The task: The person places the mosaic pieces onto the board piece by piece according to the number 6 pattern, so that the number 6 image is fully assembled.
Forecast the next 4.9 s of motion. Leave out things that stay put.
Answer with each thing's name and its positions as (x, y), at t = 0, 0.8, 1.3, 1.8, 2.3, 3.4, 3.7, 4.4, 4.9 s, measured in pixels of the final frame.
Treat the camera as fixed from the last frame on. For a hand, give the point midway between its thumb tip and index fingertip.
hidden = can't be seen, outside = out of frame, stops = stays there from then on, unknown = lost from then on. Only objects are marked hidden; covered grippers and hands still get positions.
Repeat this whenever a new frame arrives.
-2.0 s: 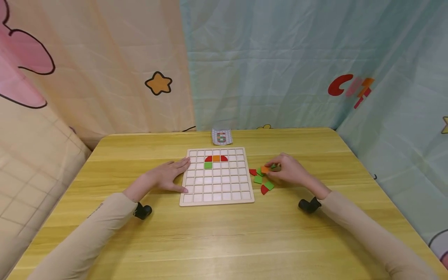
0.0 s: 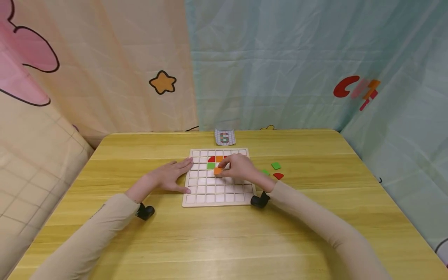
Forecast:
right hand: (217, 173) (211, 174) (210, 175) (212, 174) (225, 167) (262, 172) stops

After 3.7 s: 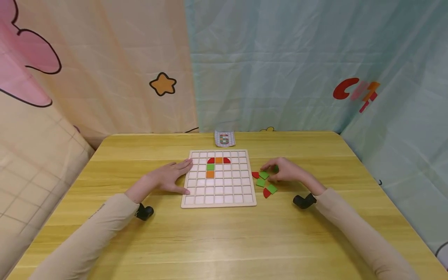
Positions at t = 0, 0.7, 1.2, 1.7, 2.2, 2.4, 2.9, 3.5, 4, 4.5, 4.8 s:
green square tile: (264, 175) (264, 175) (264, 173) (256, 167) (241, 164) (235, 165) (225, 167) (220, 172) stops
right hand: (263, 176) (264, 177) (263, 175) (254, 168) (239, 167) (234, 168) (223, 170) (219, 174) stops

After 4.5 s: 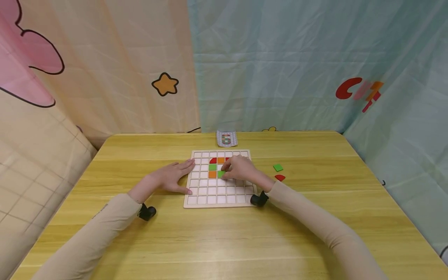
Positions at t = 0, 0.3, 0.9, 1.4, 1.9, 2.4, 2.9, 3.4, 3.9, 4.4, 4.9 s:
red quarter-circle tile: (280, 177) (280, 177) (280, 177) (280, 177) (280, 177) (280, 177) (280, 178) (279, 178) (278, 178) (270, 172) (255, 169)
right hand: (220, 176) (219, 176) (226, 169) (243, 164) (261, 165) (275, 173) (279, 179) (278, 180) (277, 180) (268, 175) (251, 171)

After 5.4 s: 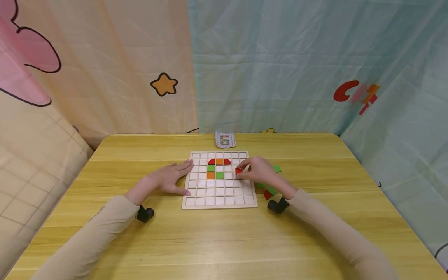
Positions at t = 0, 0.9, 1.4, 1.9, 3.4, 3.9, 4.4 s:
red quarter-circle tile: (239, 171) (228, 174) stops
right hand: (235, 174) (225, 176) (225, 177) (231, 173) (262, 187) stops

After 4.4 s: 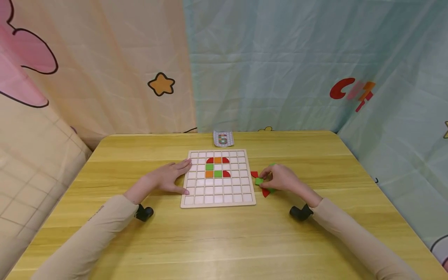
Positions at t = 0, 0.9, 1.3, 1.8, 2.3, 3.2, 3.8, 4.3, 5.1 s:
green square tile: (259, 181) (240, 178) (232, 179) (228, 181) stops
right hand: (259, 184) (239, 180) (231, 182) (226, 183) (225, 183) (234, 177) (248, 177) (262, 178) (264, 192)

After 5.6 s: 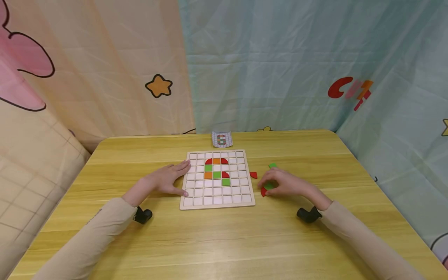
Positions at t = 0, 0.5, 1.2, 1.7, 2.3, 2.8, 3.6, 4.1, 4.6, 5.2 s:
red quarter-circle tile: (263, 191) (260, 188) (259, 185) (258, 187) (257, 188) (257, 189) (256, 185) (246, 185) (235, 186) (228, 189)
right hand: (261, 192) (258, 189) (256, 185) (257, 189) (256, 192) (256, 192) (254, 187) (244, 187) (233, 189) (226, 192)

